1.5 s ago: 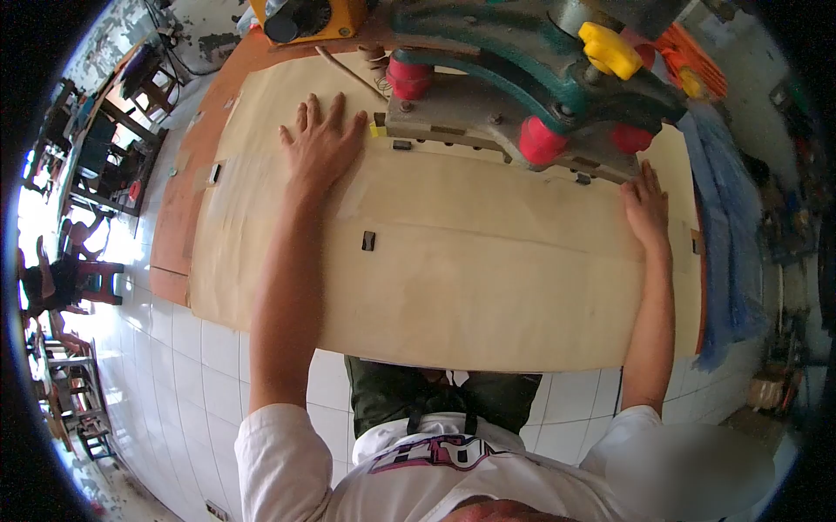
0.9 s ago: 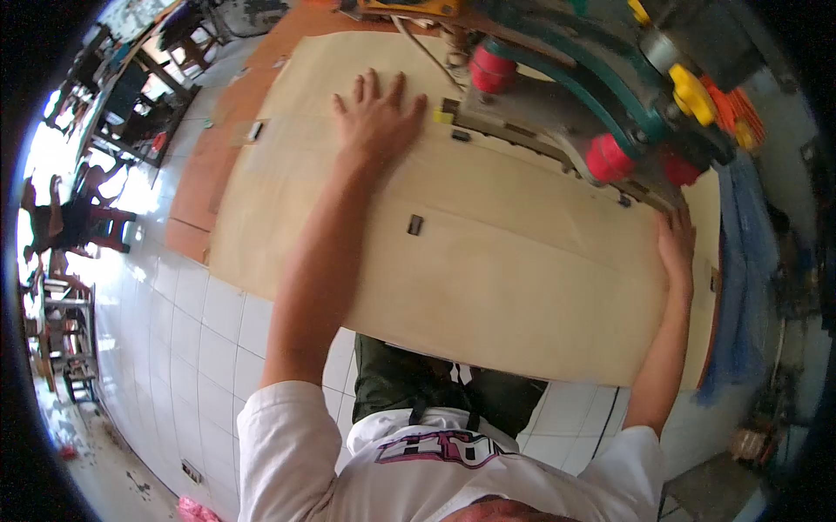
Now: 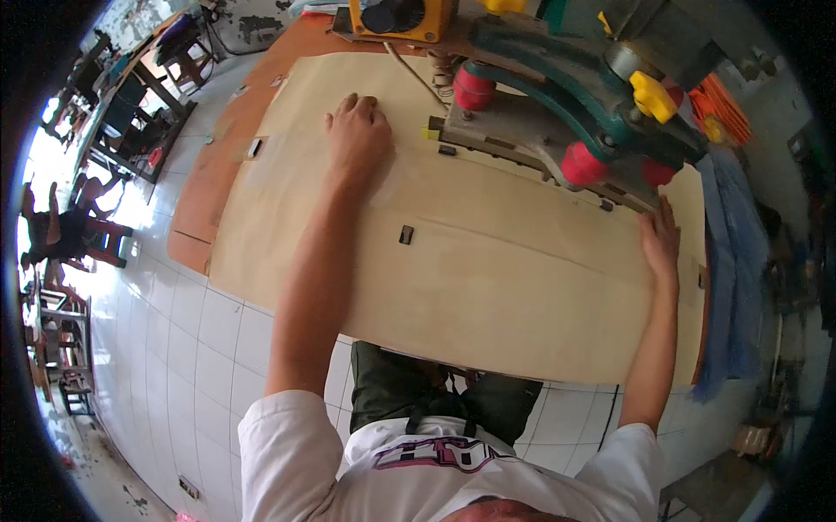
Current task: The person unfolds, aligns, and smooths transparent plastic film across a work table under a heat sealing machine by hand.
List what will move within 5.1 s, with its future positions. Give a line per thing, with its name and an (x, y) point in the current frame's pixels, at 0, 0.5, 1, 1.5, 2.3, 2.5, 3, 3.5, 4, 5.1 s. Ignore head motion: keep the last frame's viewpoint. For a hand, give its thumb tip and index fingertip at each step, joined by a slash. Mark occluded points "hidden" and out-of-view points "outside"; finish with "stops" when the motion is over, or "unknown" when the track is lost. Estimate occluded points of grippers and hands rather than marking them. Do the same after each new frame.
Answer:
left hand: (376, 111)/(376, 104) (373, 114)/(373, 100) (372, 117)/(373, 102) (371, 118)/(373, 101) (366, 111)/(369, 96) (367, 112)/(369, 96) (371, 116)/(370, 93) (363, 102)/(362, 85) (370, 105)/(370, 90) (367, 116)/(368, 94)

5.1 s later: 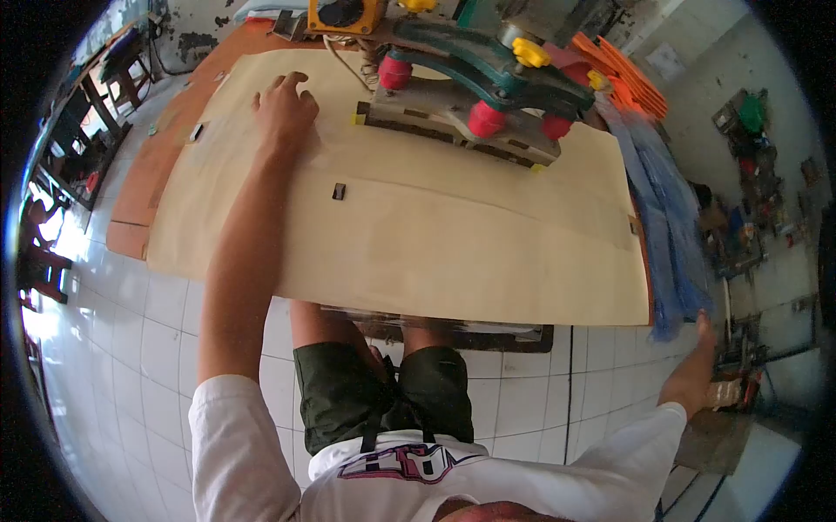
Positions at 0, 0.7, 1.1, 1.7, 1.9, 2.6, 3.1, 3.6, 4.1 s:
right hand: (703, 307)/(710, 314) (697, 292)/(704, 296) (700, 291)/(707, 301) (698, 279)/(704, 282) (698, 279)/(700, 283) (694, 272)/(696, 278) (689, 288)/(692, 287) stops

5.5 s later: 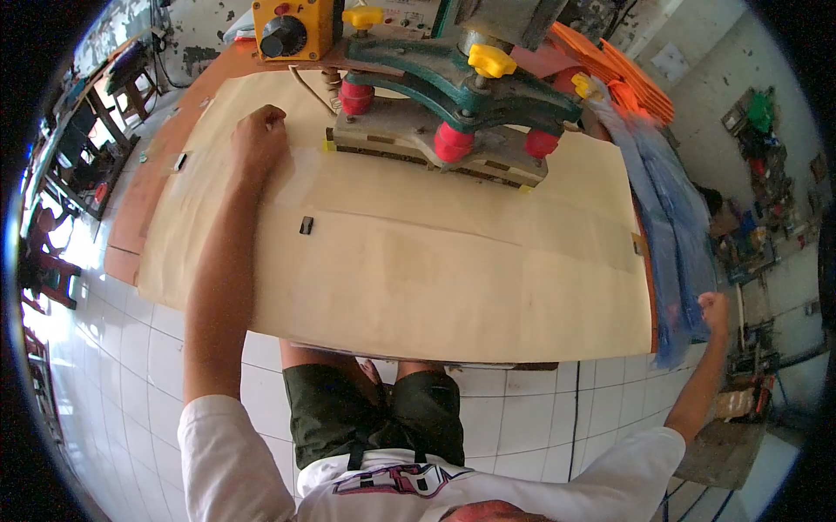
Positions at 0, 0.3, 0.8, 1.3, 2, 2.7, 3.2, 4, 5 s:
transparent plastic film sheet: (682, 238) (681, 238) (688, 242) (699, 233) (714, 257) (505, 381) (484, 380) (434, 386) (409, 316)
left hand: (276, 120)/(280, 115) (277, 121)/(281, 116) (275, 124)/(279, 117) (272, 124)/(275, 118) (256, 105)/(258, 98) (454, 443)/(466, 381) (451, 417)/(460, 368) (357, 413)/(350, 373) (300, 249)/(290, 232)
right hand: (703, 294)/(703, 301) (700, 295)/(704, 300) (710, 289)/(710, 298) (746, 237)/(747, 241) (771, 236)/(765, 227) (461, 446)/(501, 410) (509, 431)/(496, 399) (549, 398)/(565, 374) (552, 278)/(548, 260)

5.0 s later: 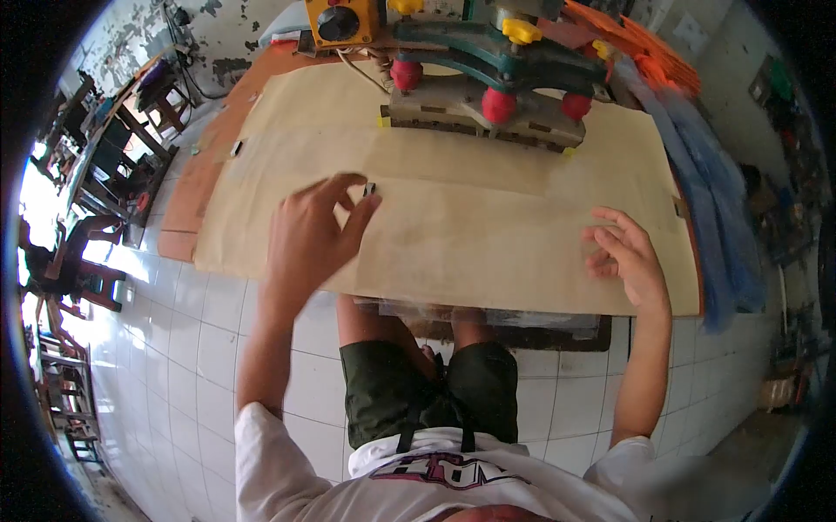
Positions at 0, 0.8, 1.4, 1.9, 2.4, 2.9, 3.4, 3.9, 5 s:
transparent plastic film sheet: (473, 261) (454, 226) (450, 230) (450, 229) (452, 227) (451, 225) (450, 225) (452, 226) (454, 217)
left hand: (370, 198)/(359, 185) (386, 155)/(397, 148) stops
right hand: (602, 225)/(596, 212) (578, 174)/(574, 175) (563, 176)/(564, 172) (568, 171)/(567, 166) (572, 170)/(571, 164) (568, 170)/(562, 160) (563, 173)/(556, 158) (562, 174)/(555, 158) (565, 176)/(564, 175)

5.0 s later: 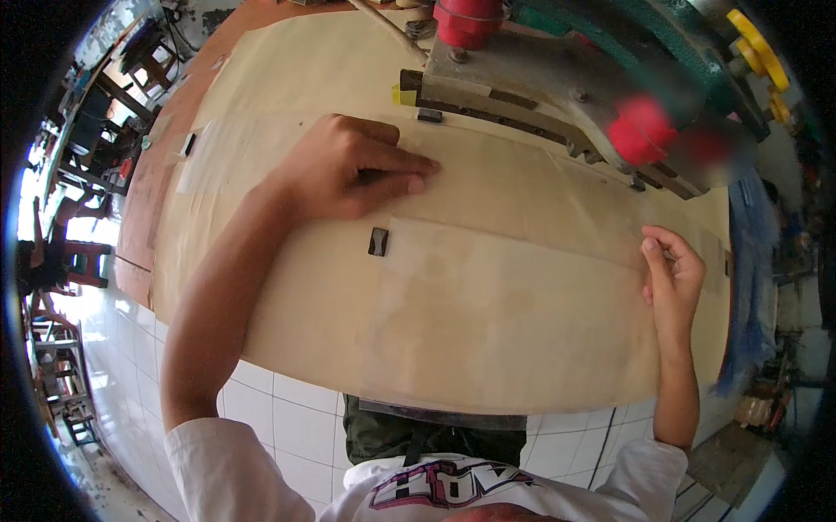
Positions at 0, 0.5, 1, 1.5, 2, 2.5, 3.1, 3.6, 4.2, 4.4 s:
transparent plastic film sheet: (503, 284) (524, 283) (534, 283) (537, 287) (520, 280) stops

